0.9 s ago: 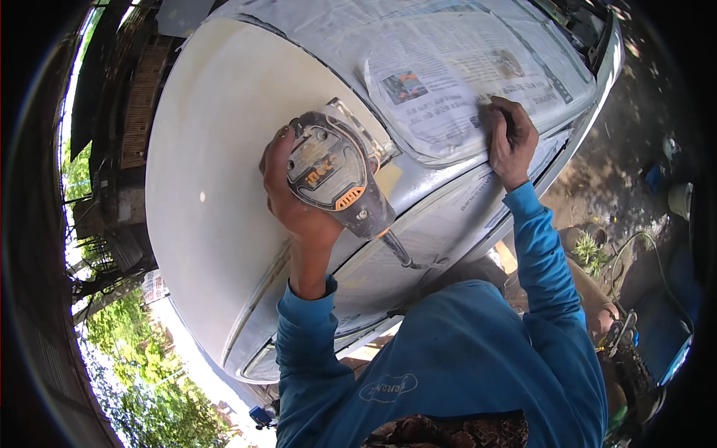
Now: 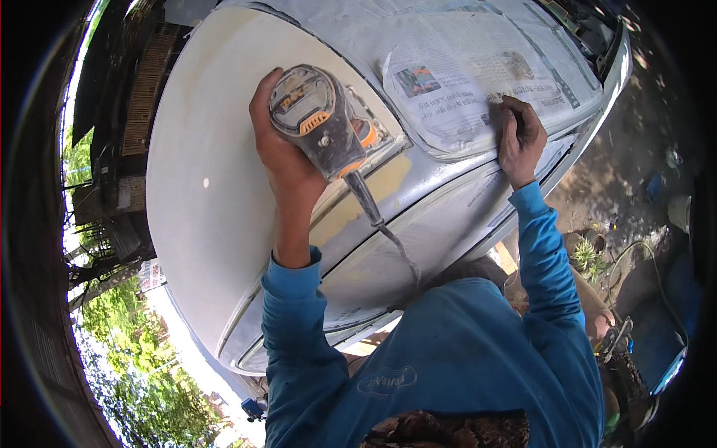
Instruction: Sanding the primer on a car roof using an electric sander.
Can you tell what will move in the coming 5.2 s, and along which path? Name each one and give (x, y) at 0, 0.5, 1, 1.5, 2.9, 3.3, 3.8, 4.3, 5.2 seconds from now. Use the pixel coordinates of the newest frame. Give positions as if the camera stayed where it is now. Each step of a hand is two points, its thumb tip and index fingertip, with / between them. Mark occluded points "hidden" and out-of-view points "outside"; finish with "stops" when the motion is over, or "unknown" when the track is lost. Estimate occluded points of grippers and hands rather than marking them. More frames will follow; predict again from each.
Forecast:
grey and orange electric sander: (325, 121) (274, 219) (296, 219) (292, 223) (280, 255) (283, 248) (281, 253) (278, 249) (245, 297)
left hand: (361, 125)/(276, 72) (304, 213)/(216, 191) (335, 208)/(250, 215) (331, 218)/(253, 232) (307, 250)/(247, 265) (312, 242)/(257, 262) (301, 252)/(245, 255) (308, 237)/(244, 262) (276, 286)/(221, 317)
right hand: (509, 111)/(504, 100) (513, 110)/(505, 99) (514, 109)/(508, 98) (513, 110)/(506, 100) (516, 106)/(511, 96) (518, 105)/(512, 94) (519, 104)/(513, 94) (522, 102)/(516, 92) (528, 98)/(520, 88)

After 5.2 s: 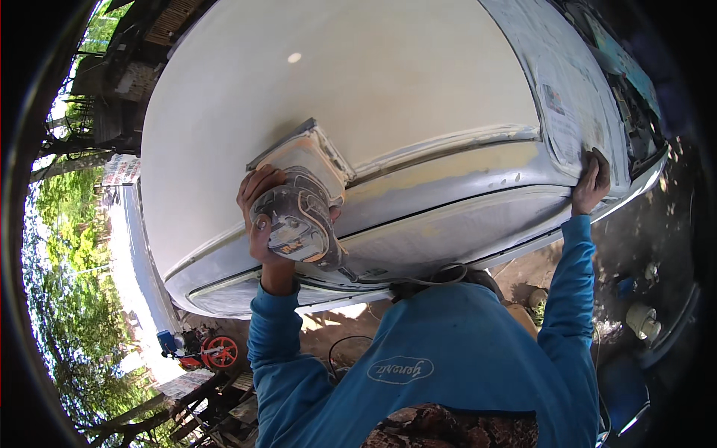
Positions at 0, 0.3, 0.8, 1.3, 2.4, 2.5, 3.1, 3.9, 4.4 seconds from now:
grey and orange electric sander: (300, 202) (283, 209) (392, 157) (485, 66) (296, 143) (301, 140) (427, 88) (506, 53) (494, 29)
left hand: (332, 206)/(269, 212) (318, 208)/(248, 219) (412, 168)/(377, 129) (507, 93)/(478, 10) (314, 133)/(239, 104) (321, 131)/(243, 100) (456, 97)/(384, 27) (500, 77)/(480, 3) (313, 63)/(295, 40)
right hand: (595, 159)/(592, 149) (597, 159)/(593, 148) (594, 160)/(591, 151) (587, 159)/(584, 151) (590, 157)/(587, 148) (590, 157)/(586, 148) (590, 156)/(588, 147) (475, 95)/(524, 20) (497, 28)/(496, 12)

